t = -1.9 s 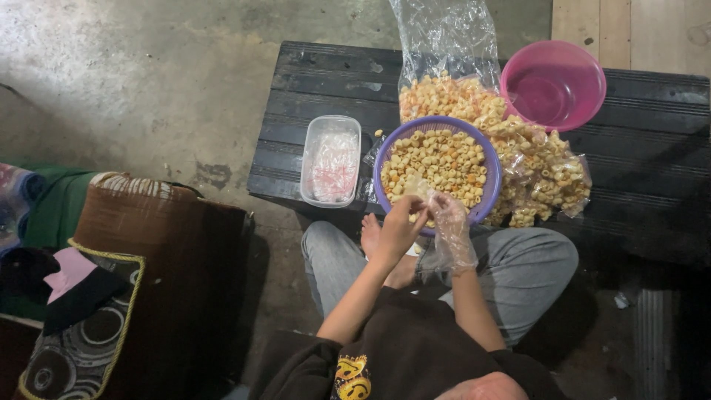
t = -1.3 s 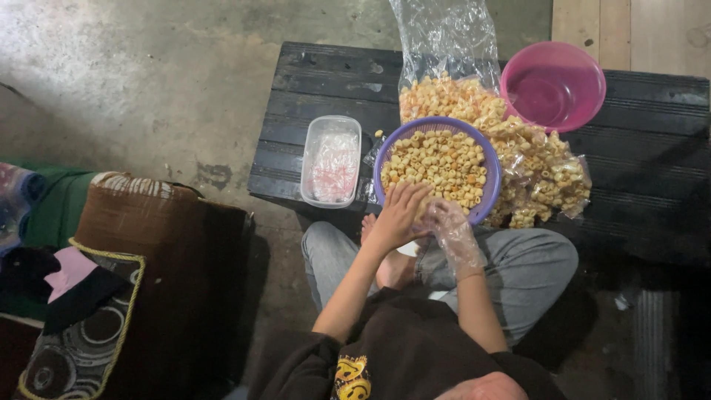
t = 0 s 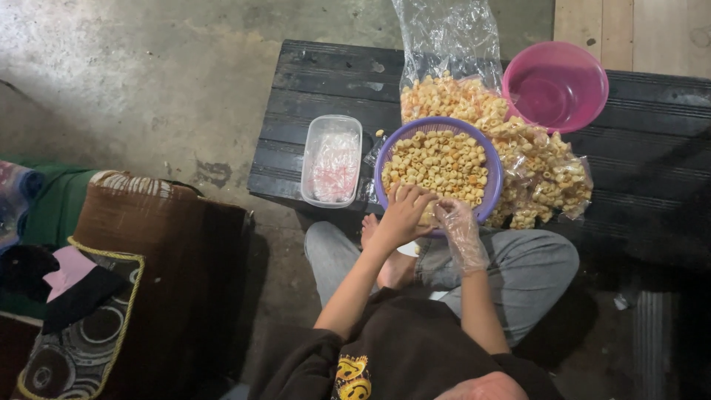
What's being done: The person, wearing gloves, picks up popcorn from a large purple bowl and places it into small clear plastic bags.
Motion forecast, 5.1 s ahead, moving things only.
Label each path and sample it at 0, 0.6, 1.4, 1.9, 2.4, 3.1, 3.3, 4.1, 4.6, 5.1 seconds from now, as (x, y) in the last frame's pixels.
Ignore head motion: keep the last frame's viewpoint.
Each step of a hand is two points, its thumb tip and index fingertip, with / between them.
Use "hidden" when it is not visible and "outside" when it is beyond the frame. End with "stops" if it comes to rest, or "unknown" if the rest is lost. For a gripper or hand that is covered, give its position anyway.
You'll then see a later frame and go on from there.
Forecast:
small clear plastic bag: (428, 214) (389, 203) (428, 199) (429, 198) (418, 195) (410, 202) (423, 203) (414, 196) (403, 197) (411, 199)
left hand: (432, 229)/(434, 197) (392, 200)/(388, 177) (432, 204)/(426, 182) (432, 207)/(426, 180) (435, 201)/(420, 173) (423, 207)/(414, 192) (428, 207)/(423, 191) (429, 193)/(419, 175) (401, 186)/(394, 167) (426, 207)/(417, 187)
right hand: (429, 208)/(433, 204) (429, 218)/(430, 214) (426, 203)/(432, 187) (449, 196)/(437, 177) (440, 203)/(440, 186) (428, 217)/(422, 209) (434, 195)/(437, 186) (442, 203)/(442, 197) (417, 227)/(421, 218) (418, 230)/(423, 223)

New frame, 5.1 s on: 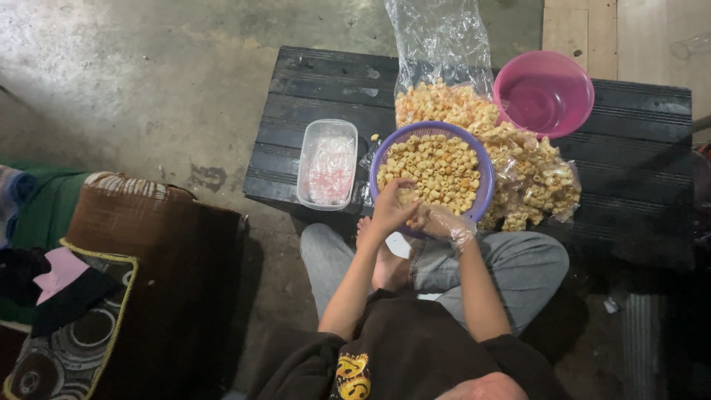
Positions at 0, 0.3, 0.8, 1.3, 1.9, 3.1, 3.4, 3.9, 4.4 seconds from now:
small clear plastic bag: (407, 198) (409, 199) (425, 202) (424, 198) (425, 203) (396, 198) (416, 199) (419, 196) (419, 193)
left hand: (422, 206)/(413, 186) (420, 204)/(415, 183) (427, 211)/(419, 186) (429, 207)/(421, 181) (424, 209)/(424, 183) (411, 199)/(403, 182) (420, 206)/(415, 185) (422, 204)/(413, 182) (424, 202)/(421, 174)
right hand: (414, 228)/(418, 223) (425, 213)/(423, 205) (419, 209)/(420, 195) (424, 202)/(427, 186) (421, 207)/(420, 203) (416, 215)/(414, 202) (415, 205)/(416, 190) (421, 197)/(418, 184) (423, 193)/(423, 182)

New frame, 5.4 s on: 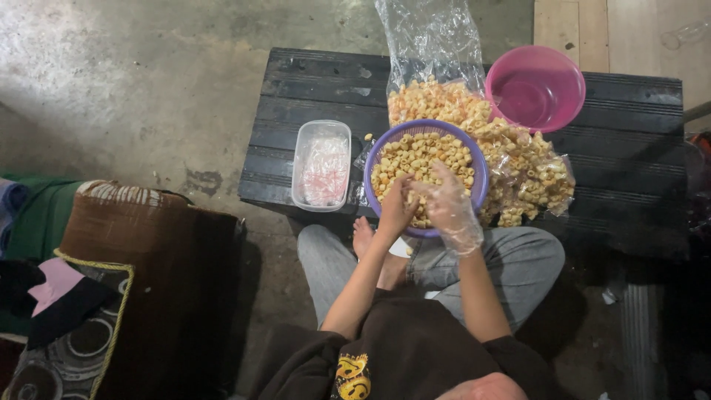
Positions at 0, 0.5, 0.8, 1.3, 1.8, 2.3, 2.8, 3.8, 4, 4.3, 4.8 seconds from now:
small clear plastic bag: (413, 198) (399, 200) (398, 202) (404, 202) (413, 207) (416, 206) (401, 203) (417, 209) (419, 209) (417, 202) (416, 203)
left hand: (417, 199)/(413, 172) (411, 193)/(401, 177) (391, 184)/(390, 170) (421, 210)/(417, 189) (425, 213)/(421, 192) (426, 212)/(421, 192) (415, 199)/(414, 183) (410, 202)/(424, 190) (415, 204)/(422, 184) (412, 200)/(408, 191) (408, 195)/(405, 192)
right hand: (433, 189)/(422, 178) (406, 218)/(414, 215) (406, 219)/(410, 217) (418, 201)/(429, 189) (429, 206)/(418, 200) (434, 204)/(423, 197) (416, 215)/(422, 209) (409, 204)/(411, 201) (412, 199)/(412, 200) (422, 193)/(425, 194) (422, 195)/(426, 195)

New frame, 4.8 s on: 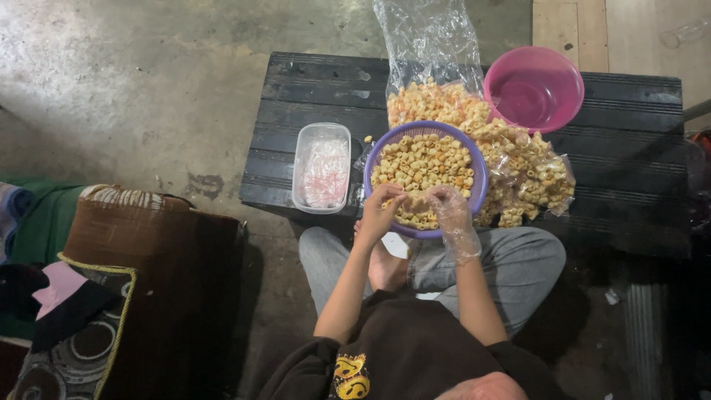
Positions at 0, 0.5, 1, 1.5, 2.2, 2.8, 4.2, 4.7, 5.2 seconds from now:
small clear plastic bag: (416, 204) (413, 207) (416, 208) (415, 206) (481, 116) (514, 115) stops
small clear plastic bag: hidden hidden hidden hidden hidden (326, 168) (406, 207) (408, 212) (411, 215)
left hand: (407, 197)/(404, 193) (409, 200)/(407, 197) (414, 201)/(414, 197) (413, 201)/(412, 196) (402, 199)/(393, 178) (345, 180)/(334, 169) (403, 201)/(401, 195) (409, 210)/(412, 204) (413, 212)/(413, 202)
right hand: (420, 196)/(425, 196) (411, 200)/(417, 201) (410, 202)/(418, 199) (416, 199)/(416, 200) (486, 151)/(491, 139) (435, 189)/(432, 186) (418, 203)/(420, 198) (407, 227)/(409, 207) (405, 221)/(410, 213)

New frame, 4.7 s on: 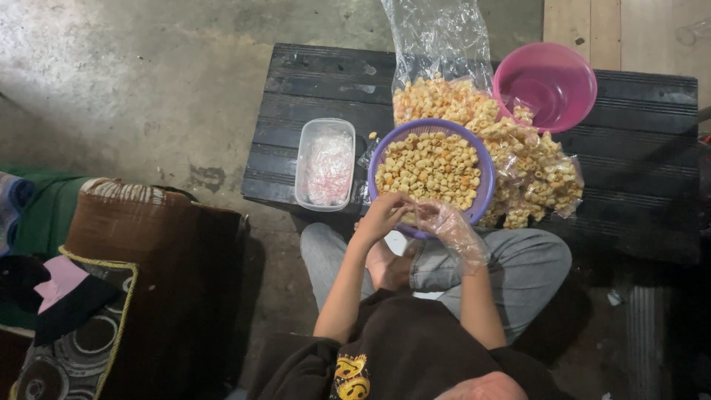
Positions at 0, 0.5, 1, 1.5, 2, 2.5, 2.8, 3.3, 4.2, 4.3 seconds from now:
small clear plastic bag: (410, 211) (413, 214) (421, 218) (418, 216) (388, 205) (400, 201) (422, 197) (401, 196) (422, 198) (423, 196)
left hand: (411, 209)/(414, 203) (415, 212)/(416, 202) (424, 237)/(428, 199) (419, 231)/(423, 202) (401, 210)/(394, 184) (408, 203)/(405, 185) (423, 206)/(421, 183) (414, 191)/(398, 166) (427, 208)/(421, 183) (431, 207)/(424, 181)
right hand: (409, 227)/(411, 207) (408, 220)/(412, 212) (422, 207)/(420, 213) (417, 216)/(422, 204) (412, 218)/(412, 214) (419, 216)/(412, 215) (422, 196)/(426, 186) (435, 203)/(427, 203) (422, 195)/(423, 184) (430, 193)/(424, 183)

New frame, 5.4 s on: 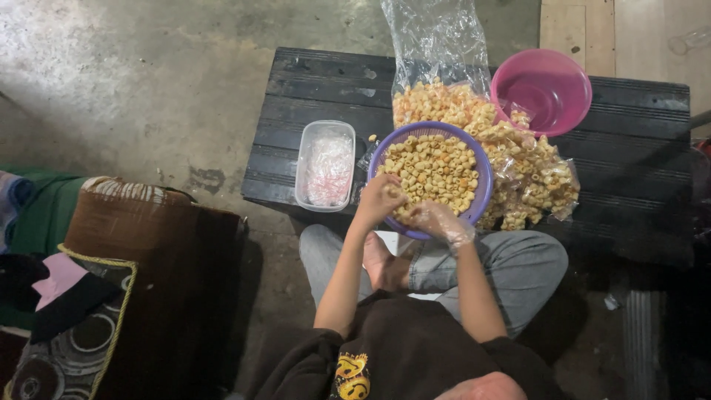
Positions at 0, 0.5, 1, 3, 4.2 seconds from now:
small clear plastic bag: (399, 199) (421, 203) (400, 197) (401, 201) (411, 197)
left hand: (406, 202)/(399, 187) (430, 211)/(422, 188) (414, 199)/(404, 179) (411, 204)/(405, 190) (420, 203)/(417, 188)
right hand: (414, 220)/(411, 218) (420, 195)/(420, 186) (432, 197)/(436, 195) (421, 214)/(415, 209) (410, 205)/(418, 181)

